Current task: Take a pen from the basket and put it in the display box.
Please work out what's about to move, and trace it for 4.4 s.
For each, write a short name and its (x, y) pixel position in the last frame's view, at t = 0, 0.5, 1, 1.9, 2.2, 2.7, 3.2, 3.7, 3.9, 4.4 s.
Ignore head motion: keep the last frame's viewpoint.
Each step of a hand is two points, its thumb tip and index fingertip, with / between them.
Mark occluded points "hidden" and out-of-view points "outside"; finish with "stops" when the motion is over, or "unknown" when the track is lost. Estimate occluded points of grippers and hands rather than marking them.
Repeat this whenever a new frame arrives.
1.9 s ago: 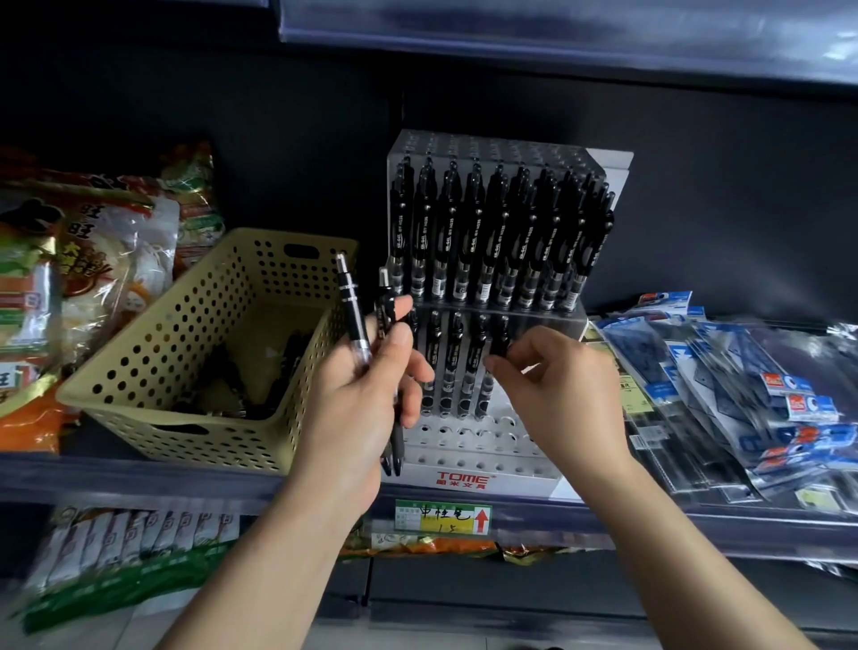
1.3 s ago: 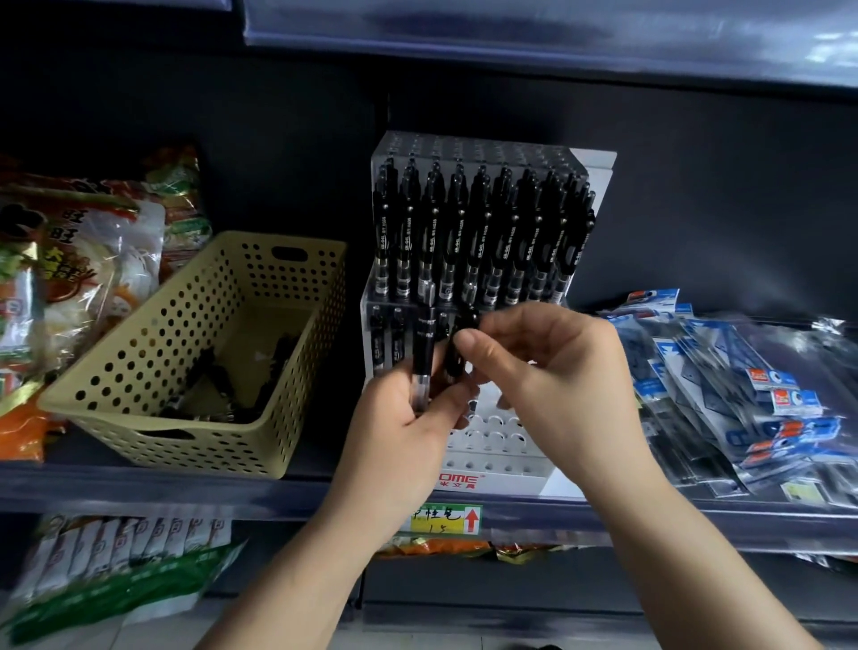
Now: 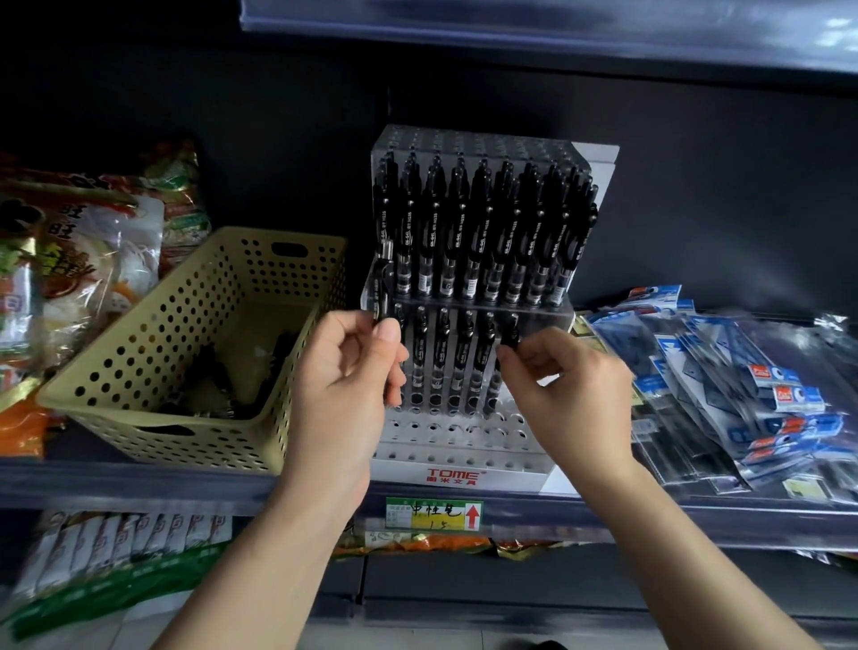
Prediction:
perforated olive plastic basket: (205, 348) (205, 348) (205, 348) (205, 348) (207, 348) (194, 335) (185, 327) (187, 331) (184, 331) (206, 339)
black click pen: (383, 302) (469, 330) (532, 340) (522, 365) (520, 366) (526, 353) stops
bunch of black pens: hidden hidden hidden hidden hidden (271, 352) (271, 352) (292, 350) (277, 347) (204, 297)
left hand: (389, 323)/(393, 333) (453, 354)/(475, 338) (410, 355)/(417, 345) (282, 379)/(291, 315) (281, 377)/(291, 312) (279, 383)/(290, 352) (260, 421)/(297, 410) (321, 362)/(302, 355) (328, 359)/(310, 357) (238, 281)/(243, 274)
right hand: (504, 345)/(512, 361) (477, 317)/(489, 323) (549, 282)/(569, 302) (526, 338)/(537, 350) (522, 350)/(540, 368) (336, 387)/(367, 404) (303, 350)/(324, 367) (296, 359)/(320, 374) (292, 356)/(316, 371) (279, 344)/(303, 339)

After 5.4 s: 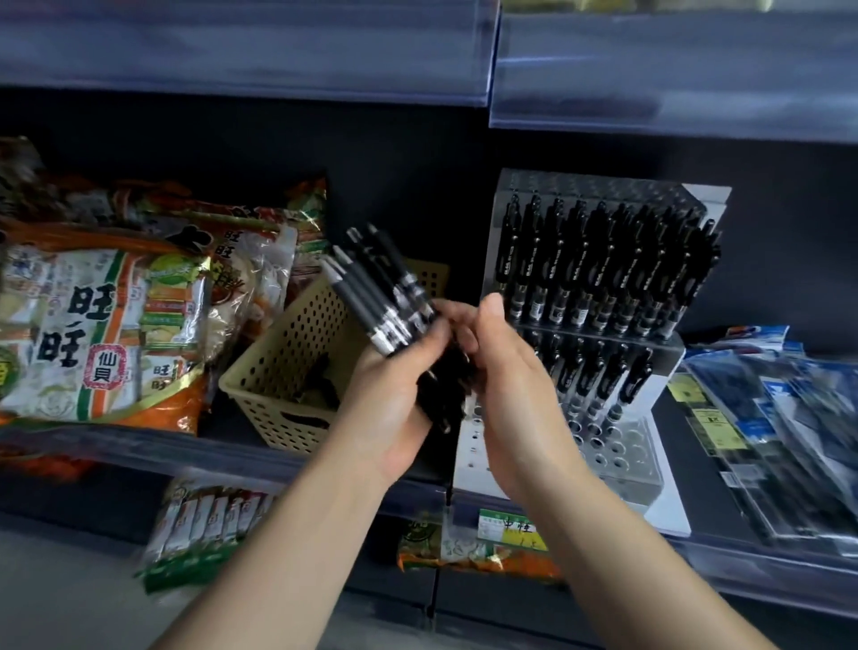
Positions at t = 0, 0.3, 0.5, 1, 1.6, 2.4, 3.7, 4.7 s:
bunch of black pens: (399, 328) (487, 391) (513, 400) (520, 425) (457, 391) (500, 415) (522, 426) (528, 415)
black click pen: hidden hidden hidden hidden hidden hidden (567, 374) (678, 358)
left hand: (455, 328)/(468, 309) (539, 417)/(546, 415) (556, 430)/(576, 439) (567, 455)/(581, 452) (490, 349)/(521, 370) (416, 378)/(471, 313) (567, 408)/(571, 414) (549, 395)/(550, 404)
right hand: (484, 298)/(423, 310) (487, 356)/(478, 334) (513, 360)/(497, 358) (579, 321)/(588, 327) (504, 433)/(475, 398) (467, 455)/(483, 454) (583, 358)/(578, 363) (689, 327)/(709, 349)

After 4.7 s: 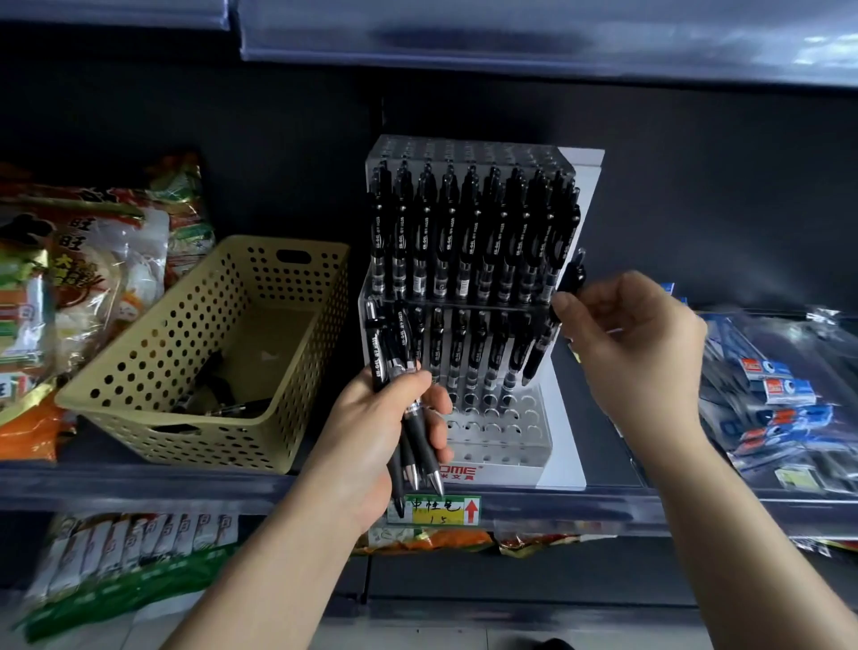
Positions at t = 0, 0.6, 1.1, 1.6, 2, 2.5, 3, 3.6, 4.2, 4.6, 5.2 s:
bunch of black pens: (406, 395) (399, 399) (404, 401) (383, 402) (264, 362) (258, 376) (271, 379) (307, 387) (278, 370) (276, 375) (289, 380)
black click pen: (552, 322) (536, 357) (531, 355) (526, 354) stops
black click pen: hidden hidden (443, 347) (431, 347) (395, 337) (374, 358) (375, 361) (371, 359) stops
black click pen: hidden hidden hidden hidden hidden hidden hidden (351, 350) (384, 334) (389, 348) (391, 360)
left hand: (431, 371)/(433, 380) (432, 369)/(437, 379) (455, 392)/(450, 388) (418, 371)/(422, 357) (288, 329)/(293, 346) (270, 331)/(291, 329) (290, 347)/(308, 331) (352, 375)/(367, 370) (311, 346)/(335, 346) (293, 331)/(330, 332) (309, 352)/(330, 331)
right hand: (559, 289)/(577, 310) (530, 348)/(556, 363) (497, 331)/(522, 350) (421, 337)/(444, 346) (395, 322)/(408, 332) (367, 346)/(377, 355) (366, 358)/(377, 377) (351, 323)/(354, 339) (390, 292)/(411, 308) (392, 316)/(411, 331) (379, 351)/(403, 366)

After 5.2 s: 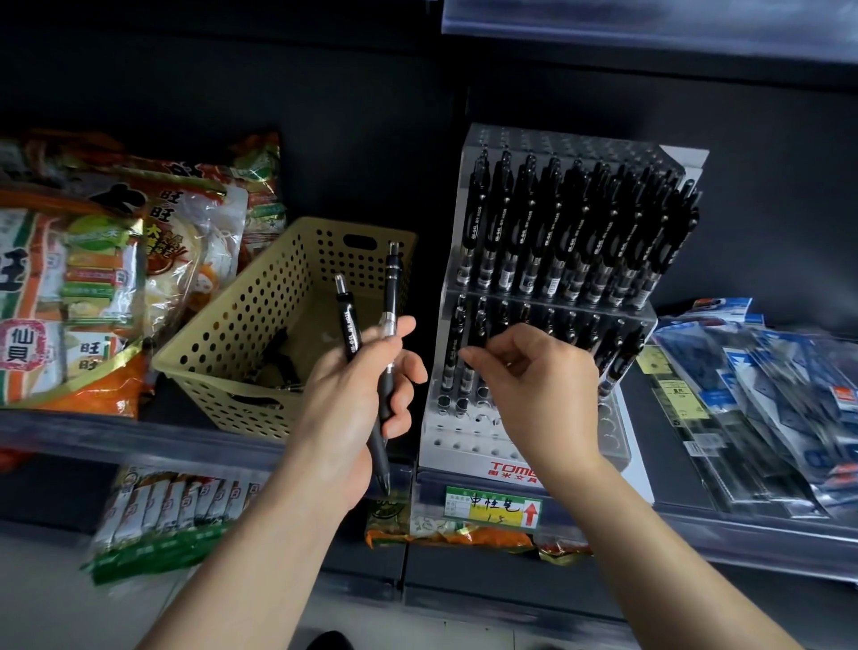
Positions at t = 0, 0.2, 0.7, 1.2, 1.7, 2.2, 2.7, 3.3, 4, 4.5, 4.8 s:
bunch of black pens: (375, 365) (395, 367) hidden hidden hidden hidden hidden hidden hidden hidden hidden
black click pen: hidden hidden (477, 333) (509, 330) (509, 338) (493, 358) (493, 357) (494, 354) stops
black click pen: hidden hidden (427, 394) (388, 369) (393, 370) (398, 364) (423, 367) (479, 376) (528, 346) (513, 362) (514, 351)
left hand: (398, 338)/(417, 319) (425, 351)/(428, 352) (471, 370)/(490, 363) (406, 319)/(432, 334) (390, 318)/(422, 337) (387, 315)/(431, 334) (428, 343)/(452, 334) (483, 347)/(497, 356) (376, 354)/(368, 327) (374, 351)/(368, 337) (358, 363)/(355, 390)
right hand: (461, 344)/(482, 360) (461, 338)/(492, 358) (489, 311)/(493, 318) (519, 299)/(532, 315) (515, 308)/(529, 320) (488, 338)/(502, 354) (481, 350)/(508, 368) (509, 342)/(515, 346) (536, 314)/(549, 326) (508, 349)/(533, 374) (487, 344)/(532, 375)

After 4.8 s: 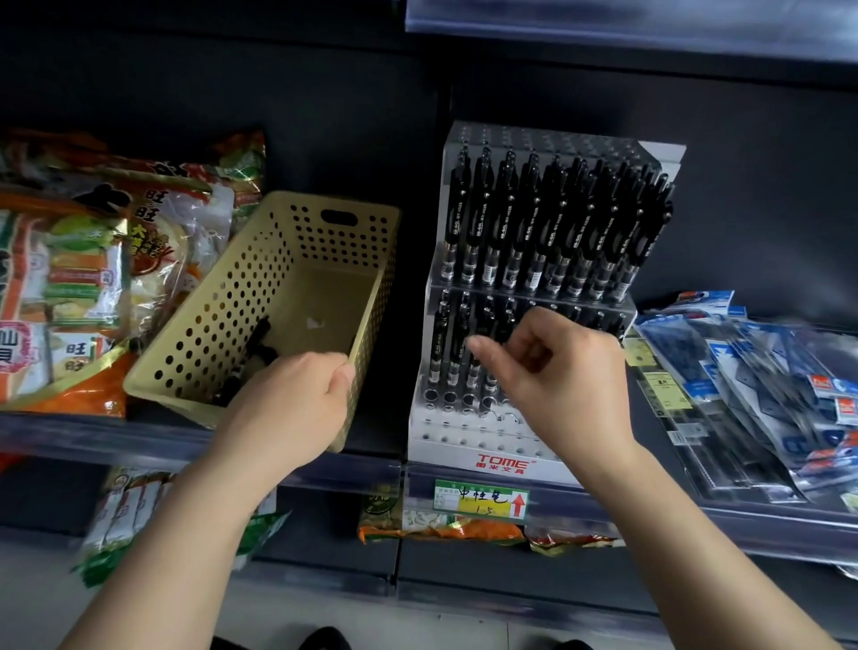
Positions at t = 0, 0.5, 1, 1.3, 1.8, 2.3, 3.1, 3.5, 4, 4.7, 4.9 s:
perforated olive plastic basket: (272, 315) (262, 310) (253, 310) (262, 306) (267, 303) (266, 305) (287, 329) (278, 331) stops
bunch of black pens: hidden (237, 381) (234, 356) (232, 343) (224, 338) (275, 271) (240, 261) (273, 299) (407, 366) (492, 445) (491, 440)
left hand: (345, 359)/(342, 385) (318, 428)/(350, 411) (290, 450)/(313, 401) (295, 435)/(310, 405) (300, 386)/(315, 381) (315, 268)/(314, 265) (241, 205)/(242, 198) (291, 220)/(295, 230) (479, 344)/(459, 328) (528, 406)/(542, 403) (548, 403)/(539, 410)
right hand: (470, 338)/(515, 367) (338, 352)/(357, 371) (333, 359)/(361, 373) (340, 356)/(369, 372) (347, 352)/(374, 368) (342, 349)/(369, 366) (336, 332)/(355, 326) (298, 398)/(334, 292) (559, 300)/(477, 333) (522, 289)/(563, 370) (508, 301)/(564, 365)

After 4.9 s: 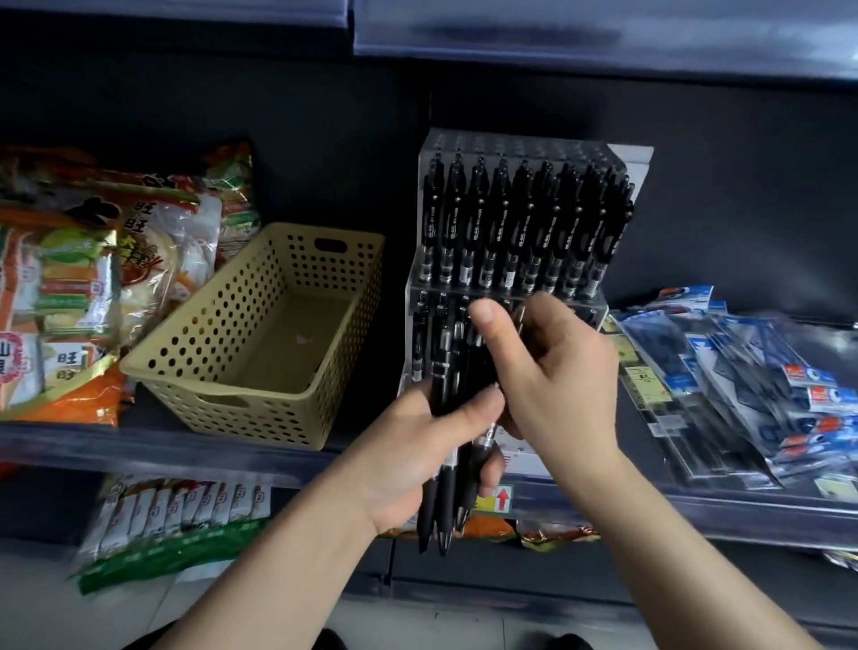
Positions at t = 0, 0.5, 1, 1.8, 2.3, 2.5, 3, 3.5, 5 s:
bunch of black pens: (456, 429) (463, 435) (498, 401) (377, 370) (414, 378) (426, 392) (371, 368) (367, 370) (407, 385)
black click pen: hidden hidden hidden hidden hidden (468, 348) (515, 309) (509, 331) (498, 346)
left hand: (515, 395)/(510, 403) (515, 453)/(503, 430) (496, 439)/(516, 343) (372, 311)/(405, 302) (435, 355)/(438, 343) (458, 365)/(463, 351) (388, 332)/(401, 323) (386, 329)/(396, 320) (441, 347)/(453, 348)
right hand: (473, 299)/(532, 359) (490, 366)/(500, 375) (516, 348)/(517, 360) (443, 346)/(451, 349) (453, 324)/(461, 323) (469, 322)/(472, 316) (525, 280)/(533, 297) (514, 301)/(525, 319) (536, 286)/(555, 305)

